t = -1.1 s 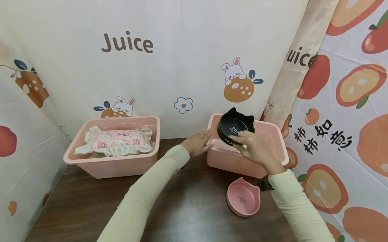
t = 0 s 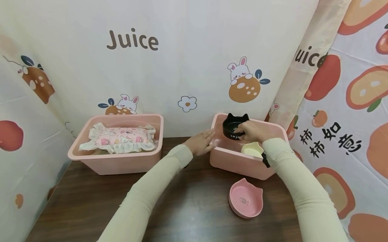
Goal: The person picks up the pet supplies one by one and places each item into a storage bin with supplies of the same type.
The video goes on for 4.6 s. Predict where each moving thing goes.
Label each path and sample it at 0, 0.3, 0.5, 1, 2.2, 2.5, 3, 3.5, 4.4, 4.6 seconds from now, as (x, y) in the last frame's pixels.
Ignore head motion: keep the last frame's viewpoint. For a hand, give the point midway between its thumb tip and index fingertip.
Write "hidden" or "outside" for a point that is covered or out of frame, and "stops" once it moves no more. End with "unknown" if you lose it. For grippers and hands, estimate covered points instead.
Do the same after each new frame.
black cat-shaped pet bowl: (235, 128) (231, 132) (229, 135) (228, 139) (225, 143) stops
right hand: (239, 138) (234, 141) (232, 143) (229, 147) (229, 151) (230, 151) (230, 150) (230, 154) (229, 155) (227, 155)

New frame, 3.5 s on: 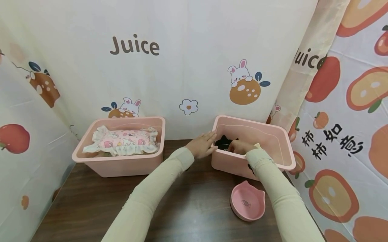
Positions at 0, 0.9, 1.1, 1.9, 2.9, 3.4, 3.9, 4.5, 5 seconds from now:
right hand: (231, 156) (230, 157) (228, 157) (225, 147) (239, 155) (246, 176) (244, 209) (241, 219) (240, 217)

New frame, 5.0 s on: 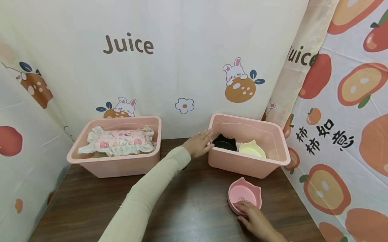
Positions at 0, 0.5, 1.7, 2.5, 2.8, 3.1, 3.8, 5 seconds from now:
pink cat-shaped pet bowl: (244, 198) (244, 197) (236, 200) (236, 189) (235, 182) (235, 171) (234, 148) (229, 127)
right hand: (237, 214) (237, 213) (233, 216) (233, 209) (233, 201) (232, 189) (233, 165) (225, 136)

